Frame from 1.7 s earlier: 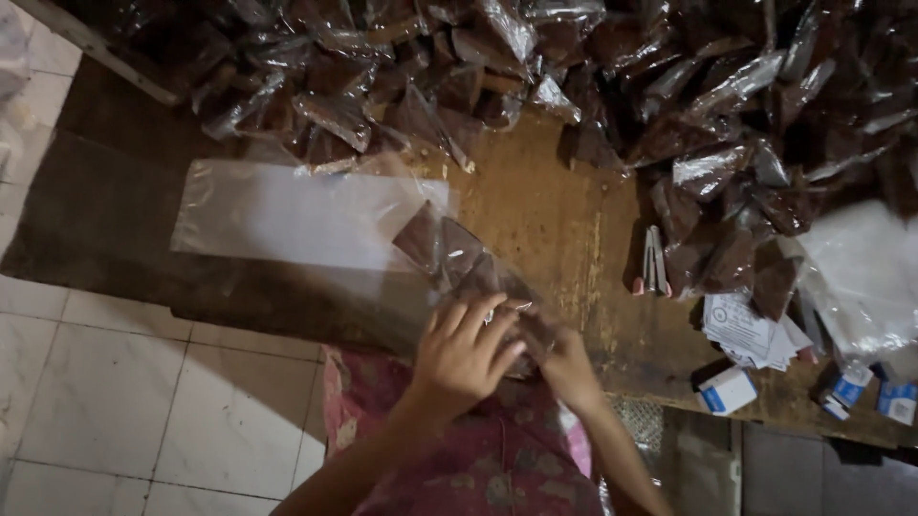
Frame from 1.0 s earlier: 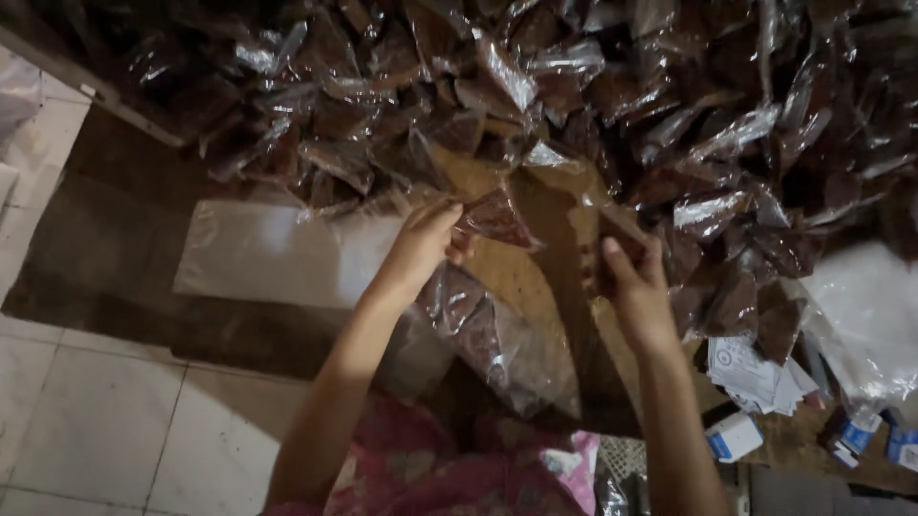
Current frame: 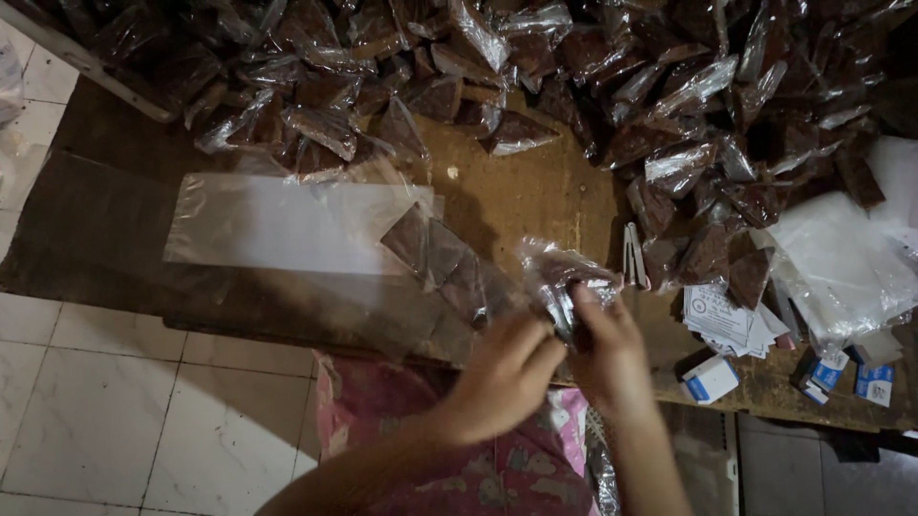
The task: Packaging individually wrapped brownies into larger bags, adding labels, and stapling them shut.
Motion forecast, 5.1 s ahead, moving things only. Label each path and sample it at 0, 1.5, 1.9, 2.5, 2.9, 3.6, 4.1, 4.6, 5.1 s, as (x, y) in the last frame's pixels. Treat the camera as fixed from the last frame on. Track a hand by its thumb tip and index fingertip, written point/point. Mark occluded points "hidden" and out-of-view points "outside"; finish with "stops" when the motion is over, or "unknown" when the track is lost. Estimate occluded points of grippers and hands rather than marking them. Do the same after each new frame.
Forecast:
long clear plastic bag of brownies: (462, 280) (464, 260) (463, 252) (480, 262) (484, 262) (464, 254) (464, 254) (455, 237) (459, 251)
white printed paper label: (716, 314) (714, 308) (744, 330) (558, 337) (537, 302) (463, 199) (463, 199) (458, 227) (462, 246)
wrapped triangular brownie: (519, 133) (519, 133) (519, 133) (519, 133) (519, 133) (519, 133) (505, 153) (574, 271) (552, 315)
wrapped triangular brownie: (478, 118) (478, 118) (478, 118) (478, 118) (478, 118) (478, 118) (462, 141) (571, 278) (541, 328)
left hand: (556, 341)/(551, 333) (494, 328)/(495, 332) (492, 322)/(502, 314) (562, 356)/(560, 350) (573, 364)/(571, 366) (477, 215)/(471, 184) (469, 126)/(447, 118) (529, 336)/(502, 282) (495, 348)/(501, 342)
right hand: (584, 279)/(570, 262) (726, 320)/(769, 314) (780, 327)/(780, 316) (580, 371)/(579, 367) (558, 353)/(553, 349) (540, 165)/(526, 198) (512, 166)/(547, 158) (547, 296)/(582, 245) (563, 332)/(559, 321)

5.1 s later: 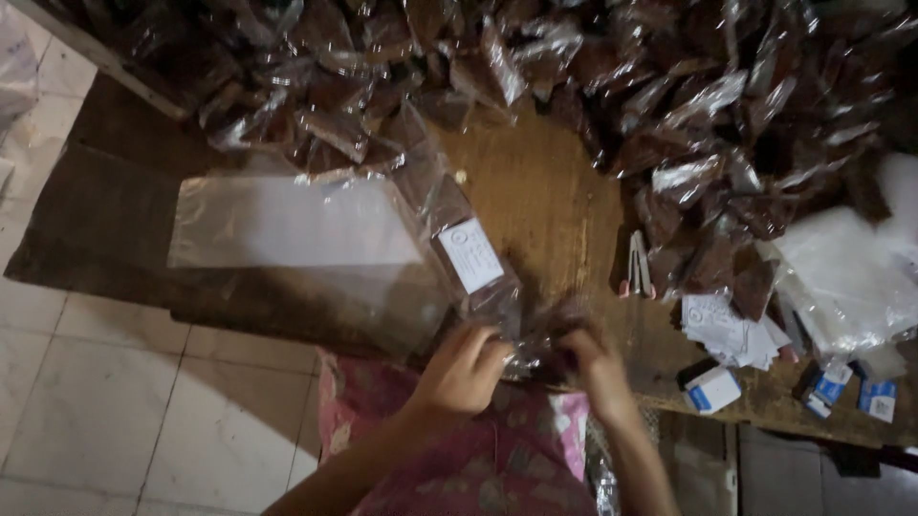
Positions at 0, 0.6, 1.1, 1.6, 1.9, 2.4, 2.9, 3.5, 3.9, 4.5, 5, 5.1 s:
long clear plastic bag of brownies: (465, 258) (470, 264) (482, 277) (490, 278) (571, 304) (625, 358) (583, 397) (634, 372) (635, 398) (651, 393) (631, 385) (635, 386)
white printed paper label: (469, 254) (477, 258) (493, 271) (496, 275) hidden hidden hidden hidden hidden hidden hidden hidden
wrapped triangular brownie: (556, 324) (522, 352) hidden hidden hidden hidden hidden hidden hidden hidden hidden hidden
wrapped triangular brownie: (545, 337) (513, 349) hidden hidden hidden hidden hidden hidden hidden hidden hidden hidden
small metal stapler with pink tips: (637, 265) (637, 265) (637, 265) (637, 265) (637, 265) (637, 265) (637, 265) (637, 265) (637, 265) (637, 265) (629, 275) (727, 300)
left hand: (499, 355)/(505, 350) (509, 355)/(509, 352) (553, 391)/(566, 386) (551, 369)/(551, 320) (595, 353)/(619, 256) (615, 378)/(616, 345) (613, 424)/(610, 381) (637, 359)/(623, 365) (655, 374)/(645, 369) (674, 408)/(667, 355) (640, 359)/(640, 365) (640, 361)/(632, 368)
right hand: (566, 342)/(563, 331) (526, 362)/(521, 357) (546, 367)/(538, 336) (579, 336)/(528, 356) (719, 328)/(671, 342) (727, 412)/(727, 371) (637, 389)/(634, 384) (682, 372)/(712, 348) (653, 389)/(653, 356) (673, 254)/(657, 276) (634, 272)/(626, 267) (744, 288)/(732, 274)

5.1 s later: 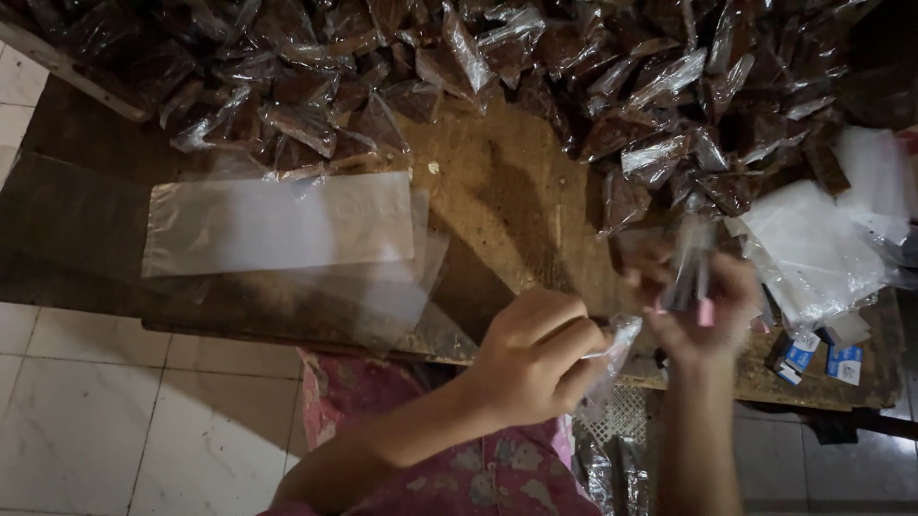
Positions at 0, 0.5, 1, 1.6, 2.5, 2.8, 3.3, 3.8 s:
long clear plastic bag of brownies: (605, 361) (600, 361) (597, 359) (604, 375) (687, 460) (697, 459) (643, 450) (640, 471)
small metal stapler with pink tips: (688, 272) (722, 381) (729, 380) (610, 264) hidden hidden hidden hidden
left hand: (607, 336)/(600, 343) (639, 369)/(617, 355) (639, 387)/(633, 380) (599, 354)/(584, 344) (335, 375)/(311, 384) (221, 444)/(217, 440) (239, 449)/(222, 443) (277, 479)/(243, 478)
right hand: (703, 260)/(691, 246) (768, 423)/(713, 348) (807, 467)/(694, 368) (637, 229)/(602, 254) (675, 500)/(712, 488) (686, 479)/(720, 493) (641, 462)/(658, 479) (569, 478)/(573, 479)

